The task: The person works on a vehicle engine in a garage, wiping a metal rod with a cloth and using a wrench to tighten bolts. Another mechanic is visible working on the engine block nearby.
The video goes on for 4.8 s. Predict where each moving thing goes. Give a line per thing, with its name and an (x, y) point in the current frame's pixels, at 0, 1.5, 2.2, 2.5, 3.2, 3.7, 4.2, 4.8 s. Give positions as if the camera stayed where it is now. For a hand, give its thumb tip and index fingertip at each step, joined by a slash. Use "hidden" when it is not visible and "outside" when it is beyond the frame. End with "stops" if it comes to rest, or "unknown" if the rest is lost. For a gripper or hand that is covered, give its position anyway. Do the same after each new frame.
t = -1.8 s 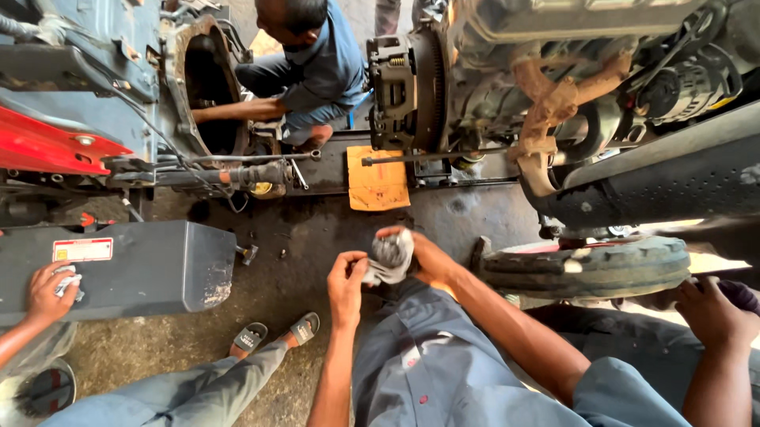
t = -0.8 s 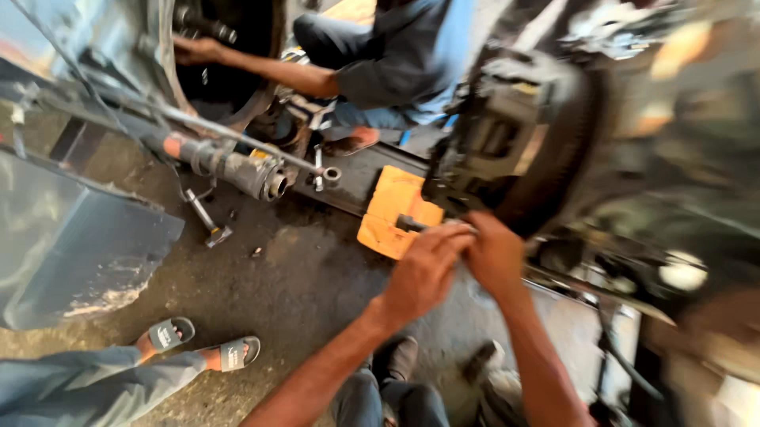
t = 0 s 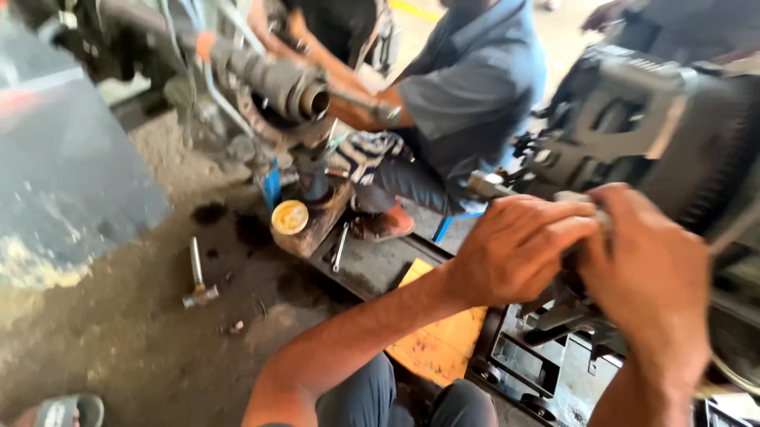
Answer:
grey-white cloth rag: (582, 211) (648, 234) (636, 140) (615, 134) (583, 162) (595, 163) (591, 160) (590, 158)
left hand: (560, 235)/(590, 214) (608, 223)/(607, 209) (519, 233)/(518, 211) (522, 217)/(516, 194) (527, 224)/(512, 203) (516, 230)/(513, 206) (522, 239)/(508, 212) (533, 243)/(508, 216)
right hand: (585, 213)/(592, 194) (645, 233)/(635, 205) (623, 139)/(640, 116) (600, 137)/(616, 116) (568, 167)/(581, 146) (586, 161)/(592, 151) (580, 158)/(586, 150) (583, 161)/(584, 151)

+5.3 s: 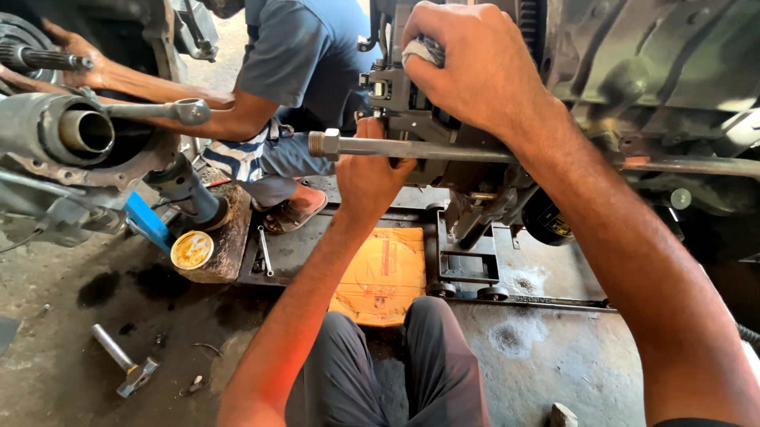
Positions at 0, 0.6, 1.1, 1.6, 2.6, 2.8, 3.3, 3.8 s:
grey-white cloth rag: (423, 51) (421, 53) (428, 38) outside outside outside (468, 1) (465, 3)
left hand: (408, 148)/(382, 129) (400, 149)/(383, 126) (403, 149)/(382, 129) (414, 129)/(427, 99) (443, 117)/(452, 96) (448, 110)/(449, 96) (447, 113)/(448, 98) (454, 115)/(452, 94)
right hand: (418, 55)/(416, 46) (419, 58)/(416, 50) (426, 43)/(422, 28) outside outside outside outside outside

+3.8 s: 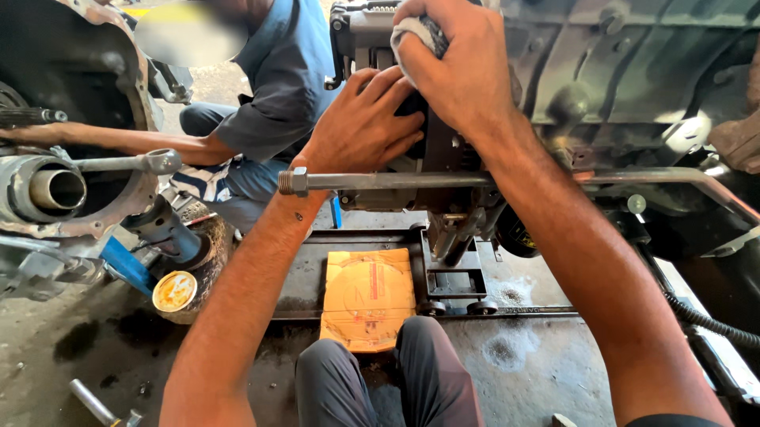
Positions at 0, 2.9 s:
left hand: (419, 138)/(416, 118) (419, 230)/(409, 201)

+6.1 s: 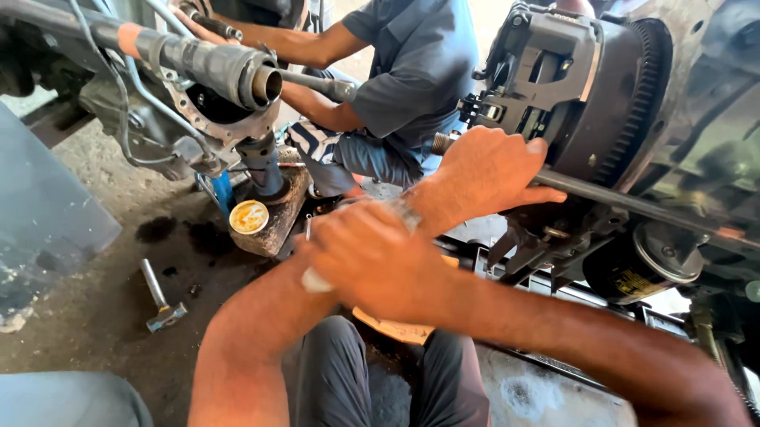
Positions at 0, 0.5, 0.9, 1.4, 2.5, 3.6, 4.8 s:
grey-white cloth rag: (356, 243) (365, 242) (499, 159) (389, 202) (537, 80) (425, 158) (475, 135)
left hand: (560, 200)/(514, 166) (565, 190)/(523, 151) (556, 192)/(521, 153) (558, 189)/(503, 162) (562, 193)/(538, 142) (404, 149)/(415, 133) (462, 132)/(465, 116)
right hand: (337, 271)/(311, 232) (387, 256)/(342, 210) (476, 203)/(456, 173) (370, 248)/(351, 220) (559, 37)/(532, 51) (500, 81)/(483, 75) (484, 104)/(473, 100)

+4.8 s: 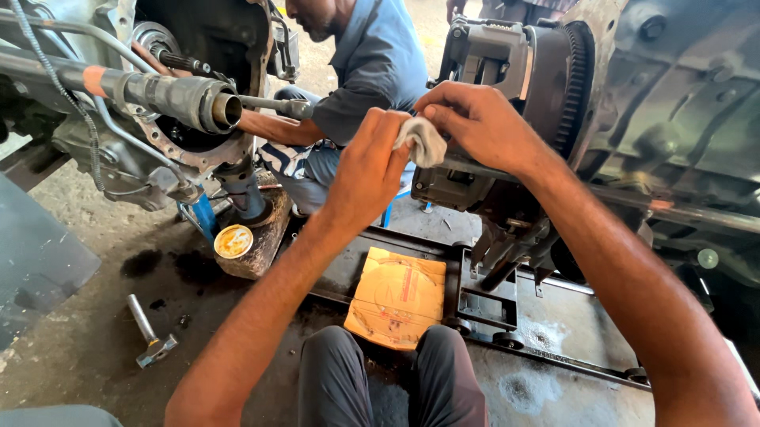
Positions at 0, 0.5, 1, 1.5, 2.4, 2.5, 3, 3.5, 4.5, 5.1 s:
grey-white cloth rag: (420, 140) (399, 116) (402, 77) (417, 98) (439, 128) (443, 129) (481, 169) (486, 160) (392, 196) hidden
clutch and flywheel assembly: (511, 107) (511, 107) (511, 107) (511, 107) (511, 107) (511, 107) (511, 107) (511, 107) (511, 107) (509, 125)
left hand: (407, 139)/(408, 123) (392, 106)/(383, 101) (401, 84)/(406, 66) (476, 147)/(456, 147) (475, 150)/(455, 157) (477, 150)/(456, 157) (502, 176)/(463, 153) (493, 165)/(469, 157) (380, 188)/(384, 180) (424, 154)/(435, 161)
right hand: (428, 111)/(419, 108) (433, 115)/(424, 107) (454, 91)/(441, 80) (453, 84)/(440, 81) (438, 105)/(421, 107) (440, 105)/(424, 107) (509, 100)/(487, 86) (495, 112)/(471, 109) (421, 220)/(412, 210) (471, 85)/(487, 62)

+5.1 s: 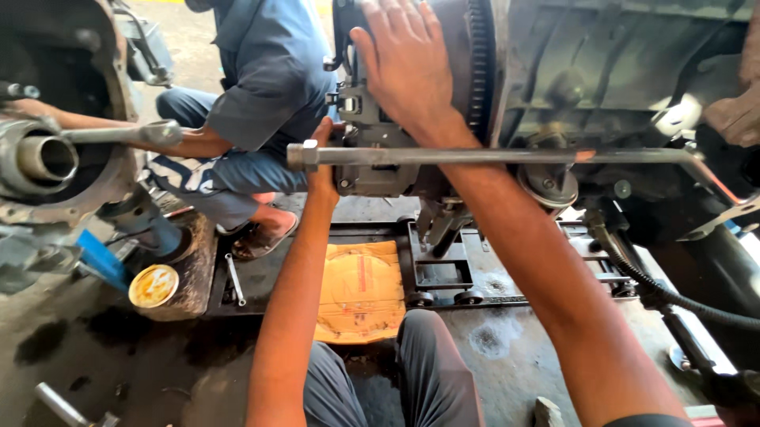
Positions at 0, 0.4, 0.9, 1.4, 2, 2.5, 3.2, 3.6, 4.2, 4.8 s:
grey-white cloth rag: hidden hidden hidden hidden (348, 208) (433, 210) (441, 197) (399, 211) (396, 233) (602, 151)
left hand: (325, 124)/(339, 130) (324, 127)/(336, 136) (324, 126)/(334, 135) (323, 131)/(338, 134) (348, 190)/(350, 181) (450, 200)/(440, 173) (453, 190)/(438, 170) (413, 197)/(410, 176) (413, 204)/(400, 195) (497, 174)/(488, 139)
right hand: (357, 35)/(369, 0) (353, 23)/(361, 4) (356, 19)/(361, 4) (359, 9)/(369, 3) (355, 25)/(358, 20) (346, 69)/(348, 35) (372, 120)/(361, 73) (374, 118)/(366, 74) (428, 212)/(416, 186) (599, 155)/(616, 125)

